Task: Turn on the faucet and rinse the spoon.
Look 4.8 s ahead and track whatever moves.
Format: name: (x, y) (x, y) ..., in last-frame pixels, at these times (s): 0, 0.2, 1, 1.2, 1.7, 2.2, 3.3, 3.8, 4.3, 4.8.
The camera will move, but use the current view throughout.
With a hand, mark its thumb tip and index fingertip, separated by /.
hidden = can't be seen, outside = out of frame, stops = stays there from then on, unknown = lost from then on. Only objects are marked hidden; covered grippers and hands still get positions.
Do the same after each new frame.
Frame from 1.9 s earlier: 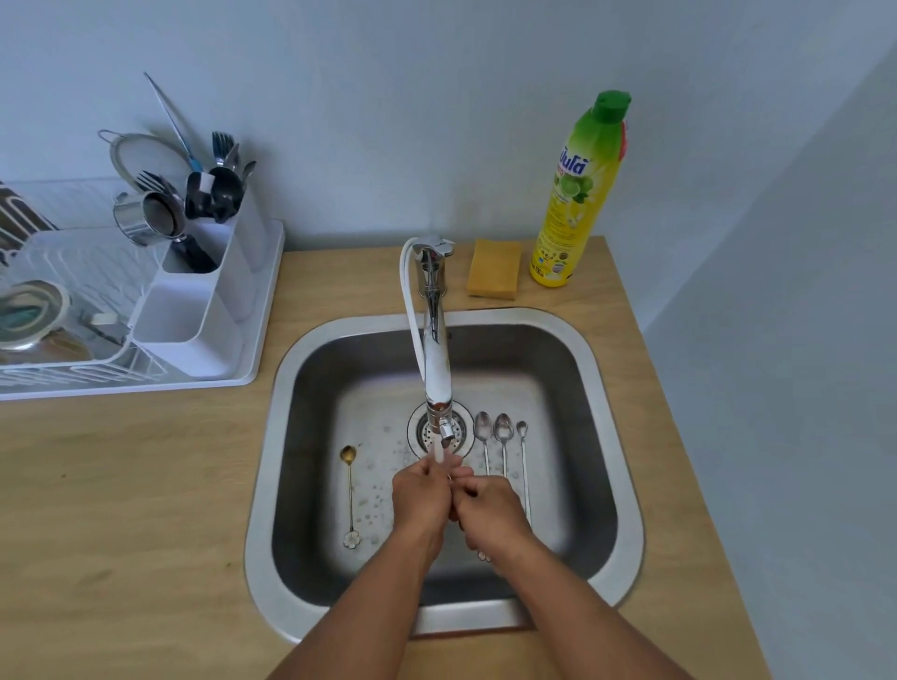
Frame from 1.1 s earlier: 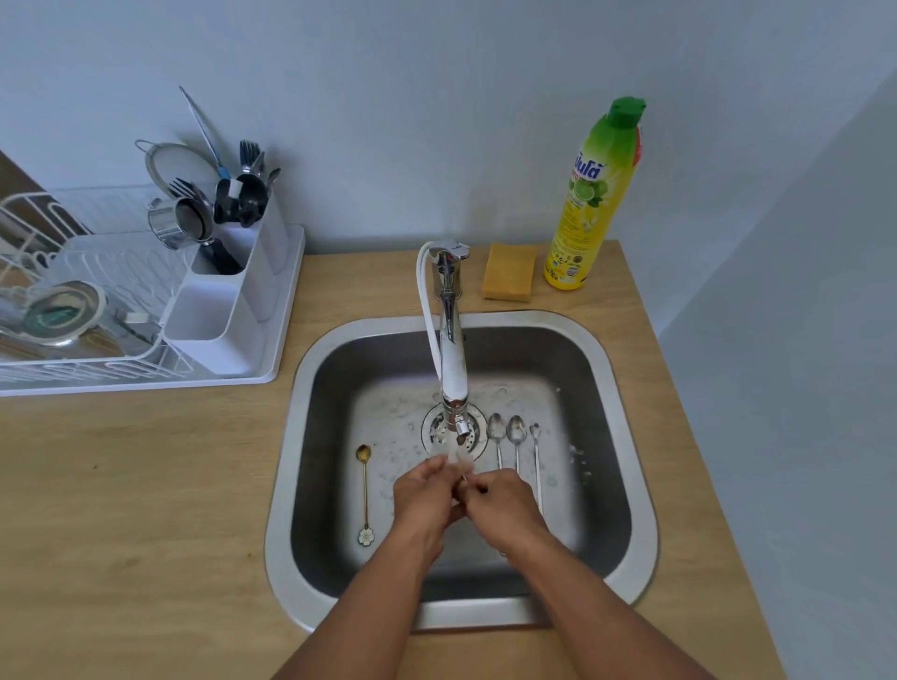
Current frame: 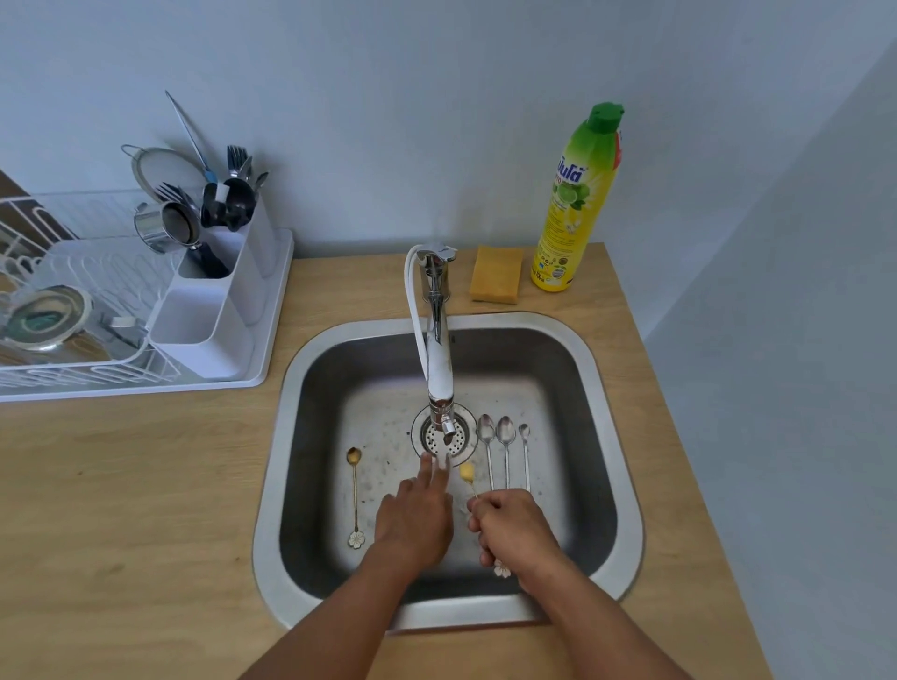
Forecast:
gold spoon with flower-shaped end: (484, 520) (475, 516) (459, 499) (462, 506) (474, 490) (460, 495) (465, 506) (469, 506) (457, 490) (463, 483)
left hand: (449, 492)/(446, 452) (445, 462)/(454, 482) (444, 456)/(457, 449) (453, 459)/(451, 453) (451, 459)/(445, 453) (439, 466)/(436, 463) (450, 447)/(462, 458) (457, 466)/(459, 462) (431, 459)/(455, 464) (435, 447)/(456, 452)
right hand: (479, 506)/(467, 523) (468, 502)/(459, 519) (455, 483)/(441, 496) (455, 494)/(442, 494) (464, 475)/(458, 485) (448, 487)/(439, 490) (460, 494)/(448, 501) (458, 487)/(451, 493) (461, 497)/(450, 506) (462, 481)/(454, 492)

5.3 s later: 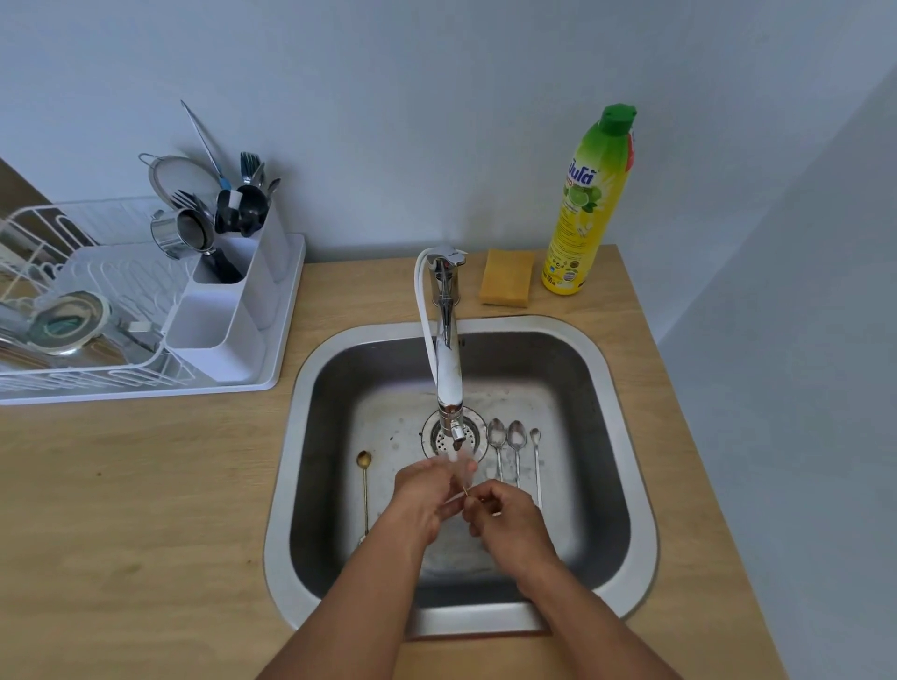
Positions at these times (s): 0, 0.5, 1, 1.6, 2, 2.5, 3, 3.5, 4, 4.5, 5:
gold spoon with flower-shaped end: (462, 494) (452, 480) (455, 482) (451, 518) (455, 500) (455, 508) (457, 478) (464, 460) (540, 487) (545, 489) (544, 480)
gold spoon with flower-shaped end: (364, 499) (364, 499) (364, 499) (364, 499) (364, 499) (364, 499) (364, 499) (364, 499) (364, 499) (379, 507) (451, 494)
left hand: (468, 459)/(458, 461) (440, 462)/(462, 468) (453, 468)/(464, 483) (456, 506)/(458, 516) (454, 486)/(463, 498) (439, 459)/(457, 466) (460, 450)/(472, 456) (452, 453)/(443, 463) (394, 496)/(381, 489) (378, 507)/(369, 515) (454, 487)/(456, 507)
right hand: (471, 502)/(462, 510) (445, 469)/(449, 462) (447, 466)/(446, 466) (446, 461)/(446, 469) (446, 475)/(442, 481) (451, 480)/(444, 492) (461, 479)/(460, 502) (457, 458)/(453, 455) (536, 464)/(529, 471) (549, 467)/(553, 474) (512, 457)/(509, 467)

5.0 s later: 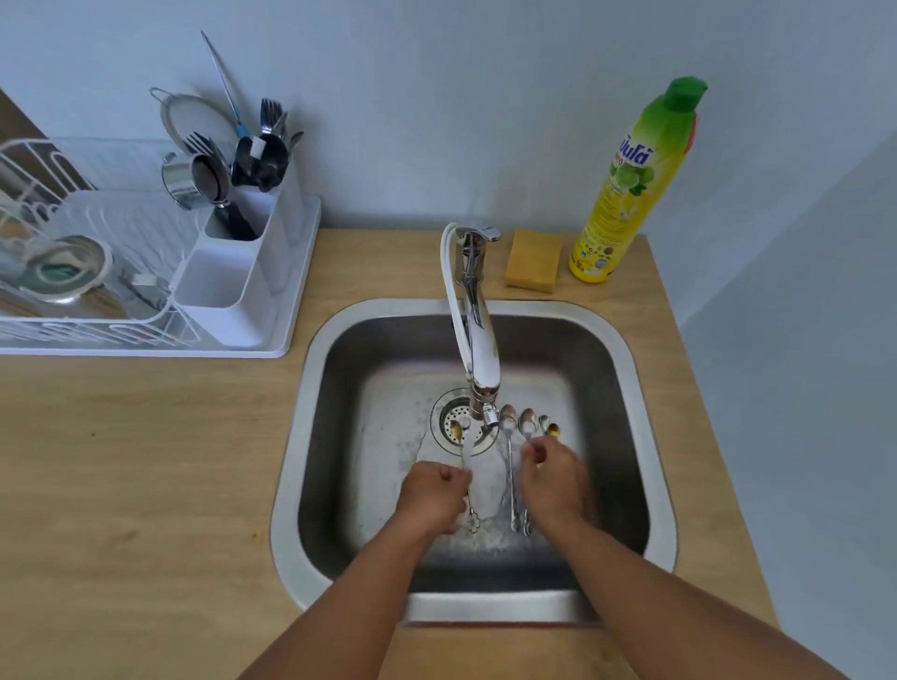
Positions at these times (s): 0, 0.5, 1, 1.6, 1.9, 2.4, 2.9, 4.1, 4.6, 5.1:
gold spoon with flower-shaped end: (465, 478) (472, 488) (485, 501) (486, 493) (503, 510) (507, 506) (496, 507) (485, 500) stops
left hand: (466, 471)/(468, 492) (467, 477)/(472, 504) (465, 444)/(475, 454) (458, 446)/(475, 448) (438, 461)/(471, 460) (464, 458)/(475, 476) (462, 447)/(488, 459) (478, 451)/(473, 443) (476, 445)/(482, 443) (458, 419)/(479, 431)
right hand: (527, 445)/(523, 454) (467, 460)/(455, 471) (472, 471)/(460, 491) (478, 464)/(461, 477) (488, 474)/(473, 487) (495, 474)/(476, 478) (476, 470)/(463, 482) (473, 467)/(464, 490) (479, 469)/(467, 487) (478, 478)/(459, 482)

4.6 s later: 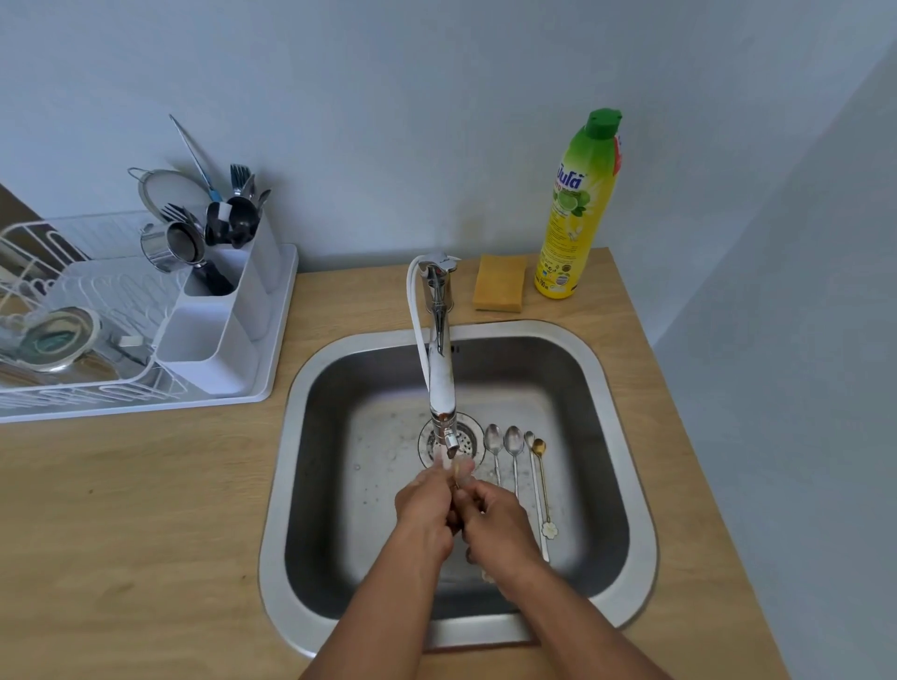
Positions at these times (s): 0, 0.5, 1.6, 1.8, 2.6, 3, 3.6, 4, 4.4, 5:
gold spoon with flower-shaped end: (468, 522) (466, 517) (470, 489) (470, 486) (452, 468) (448, 467) (467, 508) (451, 502) (439, 509) (457, 477)
left hand: (458, 468)/(463, 465) (437, 444)/(459, 454) (450, 472)/(447, 474) (456, 479)/(452, 477) (446, 473)/(439, 468) (441, 460)/(446, 455) (465, 497)/(476, 497) (455, 498)/(458, 504) (441, 500)/(447, 509) (453, 467)/(453, 463)
right hand: (459, 492)/(448, 511) (458, 501)/(439, 506) (486, 499)/(485, 512) (484, 489)/(484, 501) (450, 460)/(462, 465) (451, 465)/(455, 473) (456, 465)/(452, 466) (443, 451)/(443, 461) (438, 467)/(429, 483) (464, 485)/(459, 485)

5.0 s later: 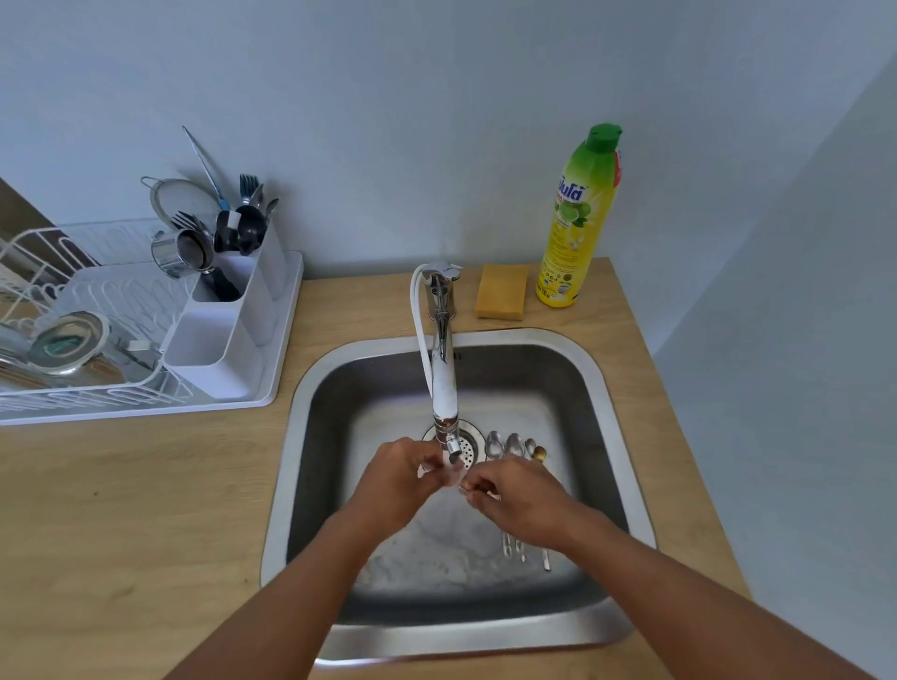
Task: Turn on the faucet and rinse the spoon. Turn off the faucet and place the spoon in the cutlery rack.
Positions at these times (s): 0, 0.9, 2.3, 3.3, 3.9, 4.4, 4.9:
gold spoon with flower-shaped end: (458, 482) (511, 479) (552, 508) stops
long silver spoon: (500, 494) (500, 494) (500, 494) (500, 494) (500, 494) (500, 494) (510, 464)
left hand: (455, 473)/(454, 469) (471, 524)/(473, 542) (435, 506)/(429, 496) (428, 297)/(455, 275) (393, 429)/(396, 424) (496, 482)/(485, 502) (501, 480)/(492, 492)
right hand: (466, 491)/(461, 490) (503, 455)/(497, 468) (533, 468)/(533, 467) (549, 514)/(544, 511) (547, 513)/(544, 510) (539, 502)/(545, 509) (531, 496)/(534, 501)

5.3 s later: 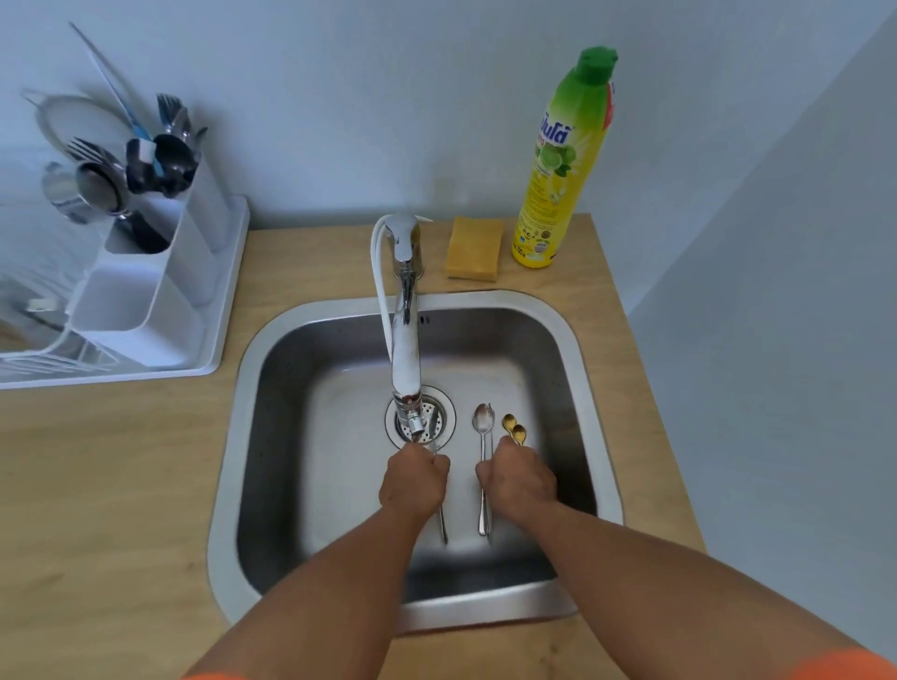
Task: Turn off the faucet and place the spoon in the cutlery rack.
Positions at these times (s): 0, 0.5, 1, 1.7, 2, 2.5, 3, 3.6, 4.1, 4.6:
long silver spoon: (436, 475) (327, 459) (160, 320) (117, 303) (128, 319) (117, 283) stops
thin small-bowled silver spoon: (491, 471) (381, 480) (239, 375) (47, 124) hidden hidden hidden hidden hidden hidden
left hand: (438, 458)/(435, 474) (316, 439)/(314, 454) (119, 303)/(112, 319) (80, 302)/(75, 308) (82, 325)/(58, 330) (177, 402)/(171, 405) (336, 428)/(334, 429) (432, 465)/(431, 468) (476, 467)/(459, 470) (484, 469)/(469, 472)
right hand: (487, 458)/(498, 465) (376, 469)/(383, 472) (236, 364)/(250, 368) (67, 154)/(67, 159) (91, 243)/(89, 254) (228, 363)/(234, 376) (408, 470)/(413, 470) (514, 479)/(513, 476) (520, 478)/(520, 473) (521, 473)/(515, 473)

